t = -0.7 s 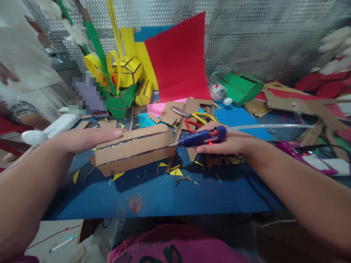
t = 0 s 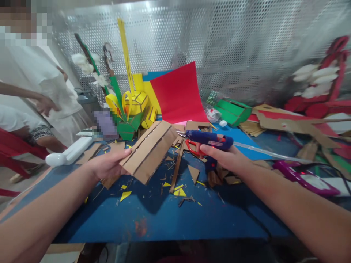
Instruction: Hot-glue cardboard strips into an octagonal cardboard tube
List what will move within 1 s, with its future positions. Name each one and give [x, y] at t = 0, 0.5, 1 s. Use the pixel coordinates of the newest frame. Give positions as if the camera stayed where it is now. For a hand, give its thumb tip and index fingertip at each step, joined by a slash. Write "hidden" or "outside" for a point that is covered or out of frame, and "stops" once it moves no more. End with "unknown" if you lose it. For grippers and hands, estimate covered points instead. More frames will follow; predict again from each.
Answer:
brown cardboard tube: [149, 151] [153, 159] [151, 153]
left hand: [132, 150]/[144, 158] [134, 169]/[151, 161] [135, 158]/[150, 157]
right hand: [195, 147]/[195, 149] [193, 152]/[188, 153] [198, 144]/[195, 147]

